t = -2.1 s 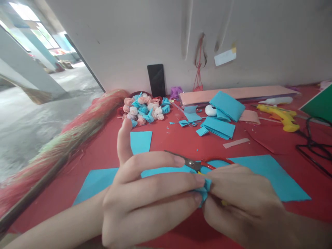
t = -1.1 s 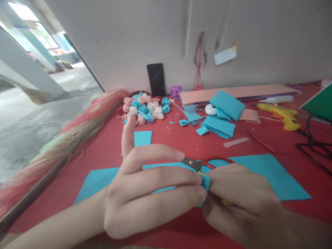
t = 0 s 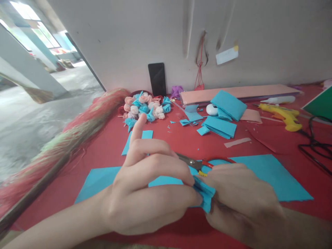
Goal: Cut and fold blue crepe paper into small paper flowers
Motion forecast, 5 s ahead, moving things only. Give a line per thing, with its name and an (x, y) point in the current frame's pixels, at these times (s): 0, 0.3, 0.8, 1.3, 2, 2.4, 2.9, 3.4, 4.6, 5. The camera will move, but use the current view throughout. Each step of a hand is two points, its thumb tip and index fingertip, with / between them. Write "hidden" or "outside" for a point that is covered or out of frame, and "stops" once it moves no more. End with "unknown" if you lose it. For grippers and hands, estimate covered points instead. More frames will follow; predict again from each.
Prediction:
small folded blue crepe paper: (205, 193) (205, 188) (208, 191) (210, 189) (206, 192) (205, 190) (205, 191) (207, 190) (209, 200) (206, 193)
left hand: (184, 177)/(197, 200) (184, 177)/(199, 199) (192, 179)/(206, 186) unknown
right hand: (209, 186)/(212, 207) (207, 180)/(219, 210) (211, 174)/(214, 204) (213, 176)/(220, 207) (211, 184)/(204, 199) (208, 181)/(227, 213) (210, 182)/(227, 214) (209, 184)/(216, 212) (209, 195)/(217, 222) (210, 189)/(219, 219)

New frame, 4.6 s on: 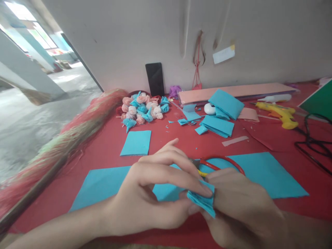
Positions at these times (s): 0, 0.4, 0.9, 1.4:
small folded blue crepe paper: (203, 199) (200, 191) (197, 184) (193, 177)
left hand: (204, 200)/(215, 206) (192, 189)/(207, 204) (185, 187)/(212, 195) (183, 181)/(205, 184)
right hand: (203, 193)/(211, 220) (204, 187)/(213, 216) (200, 180)/(209, 215) (193, 182)/(208, 210)

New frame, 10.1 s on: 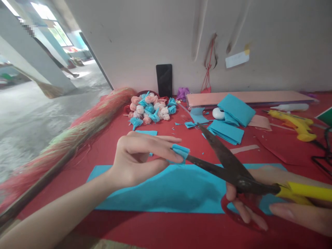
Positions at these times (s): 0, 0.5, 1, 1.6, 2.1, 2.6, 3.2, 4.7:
small folded blue crepe paper: (179, 154) (178, 154) (177, 155) (190, 168) (199, 176) (213, 204) (209, 184) (212, 184)
scissors with red and yellow handles: hidden hidden (251, 184) (205, 177) (220, 172) stops
left hand: (178, 161)/(190, 163) (174, 160)/(188, 161) (172, 161)/(185, 158) (190, 176)/(193, 173) (196, 184)/(208, 185) (209, 210)/(239, 220) (207, 186)/(215, 199) (200, 180)/(213, 192)

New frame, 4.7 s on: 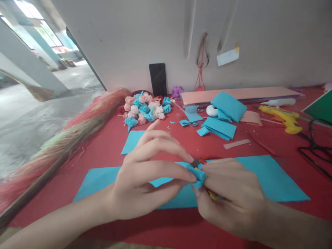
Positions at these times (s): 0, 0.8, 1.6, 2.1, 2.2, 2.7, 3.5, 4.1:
small folded blue crepe paper: (197, 176) (200, 183) (200, 187) (199, 187) (200, 187) (200, 187) (198, 193) (197, 189)
left hand: (185, 173)/(195, 183) (181, 179)/(191, 185) (184, 196)/(195, 198) (176, 187)/(199, 206) (174, 184)/(196, 196) (184, 192)/(193, 200) (186, 180)/(194, 193) (179, 179)/(182, 195)
right hand: (197, 181)/(208, 205) (205, 179)/(205, 201) (203, 186)/(196, 193) (201, 187)/(196, 190) (202, 187)/(197, 192) (204, 186)/(200, 197) (204, 188)/(203, 207) (201, 184)/(205, 206)

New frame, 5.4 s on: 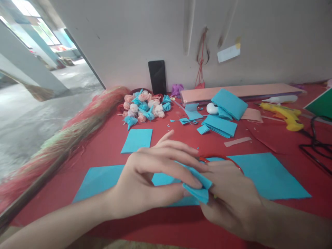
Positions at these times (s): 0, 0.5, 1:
left hand: (202, 191)/(200, 194) (195, 189)/(212, 200) (186, 189)/(210, 187)
right hand: (194, 188)/(191, 197) (208, 189)/(216, 205) (200, 186)/(194, 201)

